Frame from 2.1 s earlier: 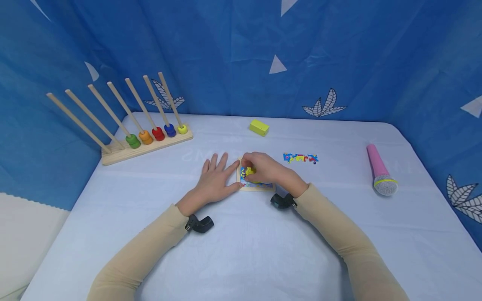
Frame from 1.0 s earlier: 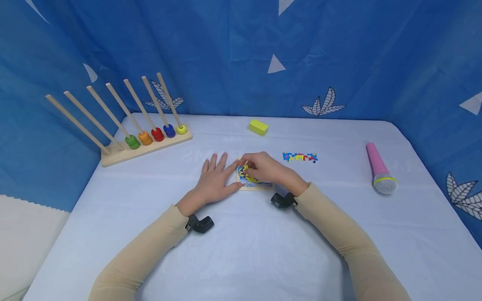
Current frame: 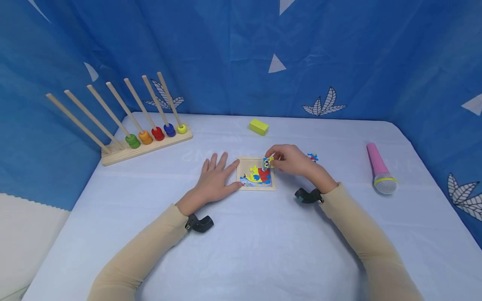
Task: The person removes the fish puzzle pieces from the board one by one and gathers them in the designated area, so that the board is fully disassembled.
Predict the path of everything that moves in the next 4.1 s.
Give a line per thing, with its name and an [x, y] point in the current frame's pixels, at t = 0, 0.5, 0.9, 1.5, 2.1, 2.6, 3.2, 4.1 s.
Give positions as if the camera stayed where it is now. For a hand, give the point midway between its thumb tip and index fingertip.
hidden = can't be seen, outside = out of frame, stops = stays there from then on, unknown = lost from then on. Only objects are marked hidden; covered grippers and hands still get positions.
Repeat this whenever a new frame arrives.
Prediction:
blue and yellow fish-eye puzzle piece: [267, 163] [289, 167] [289, 166] [289, 167] [289, 166] [289, 166] [288, 166] hidden
right hand: [268, 162] [291, 167] [292, 167] [292, 168] [292, 170] [292, 169] [292, 166] [252, 166]

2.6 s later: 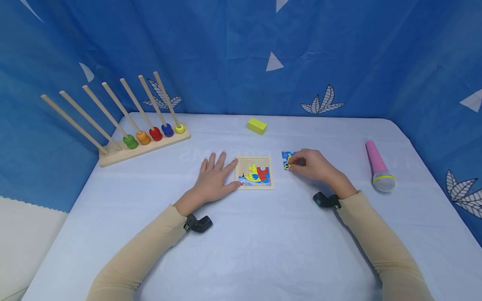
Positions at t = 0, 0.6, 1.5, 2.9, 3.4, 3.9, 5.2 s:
right hand: [290, 167] [291, 165] [251, 165] [251, 171] [252, 172] [252, 170] [257, 170]

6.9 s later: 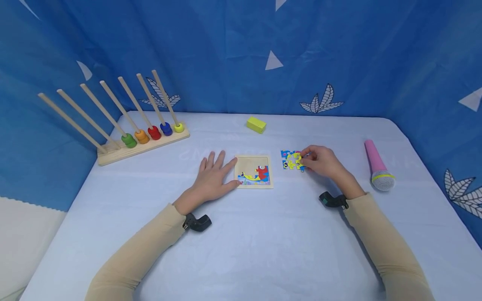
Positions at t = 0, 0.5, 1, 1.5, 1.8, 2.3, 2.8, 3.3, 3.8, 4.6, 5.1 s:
right hand: [302, 159] [302, 162] [302, 162] [302, 162] [302, 163] [299, 160] [267, 156] [259, 169] [259, 173] stops

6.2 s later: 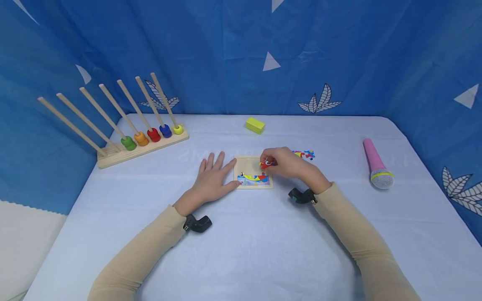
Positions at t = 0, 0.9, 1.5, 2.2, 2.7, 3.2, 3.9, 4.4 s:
red fish-tail puzzle piece: [266, 164] [311, 162] stops
right hand: [263, 170] [315, 161] [314, 163] [314, 165] [315, 165] [315, 165] [282, 165] [241, 175]

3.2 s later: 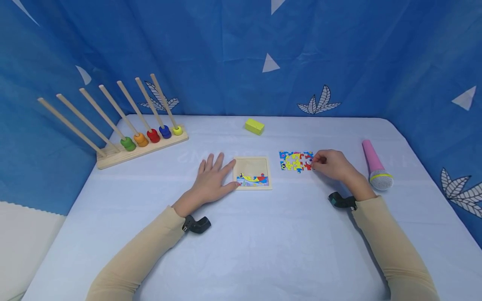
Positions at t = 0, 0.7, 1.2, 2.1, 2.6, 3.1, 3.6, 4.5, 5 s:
light blue corner puzzle piece: [242, 181] [242, 181] [242, 181] [241, 179] [242, 178] [243, 177] [244, 177] [245, 177] [254, 173]
right hand: [314, 166] [281, 166] [241, 176] [239, 181] [240, 181] [243, 180] [246, 180] [246, 179] [253, 174]

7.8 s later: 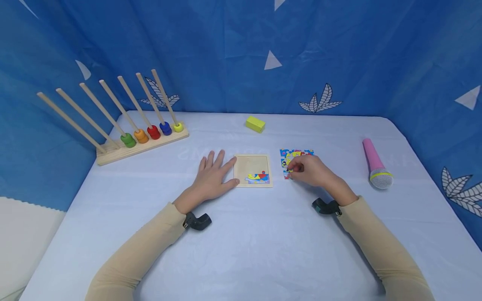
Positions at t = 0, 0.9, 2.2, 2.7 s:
right hand: [290, 175] [284, 165] [248, 181] [249, 182]

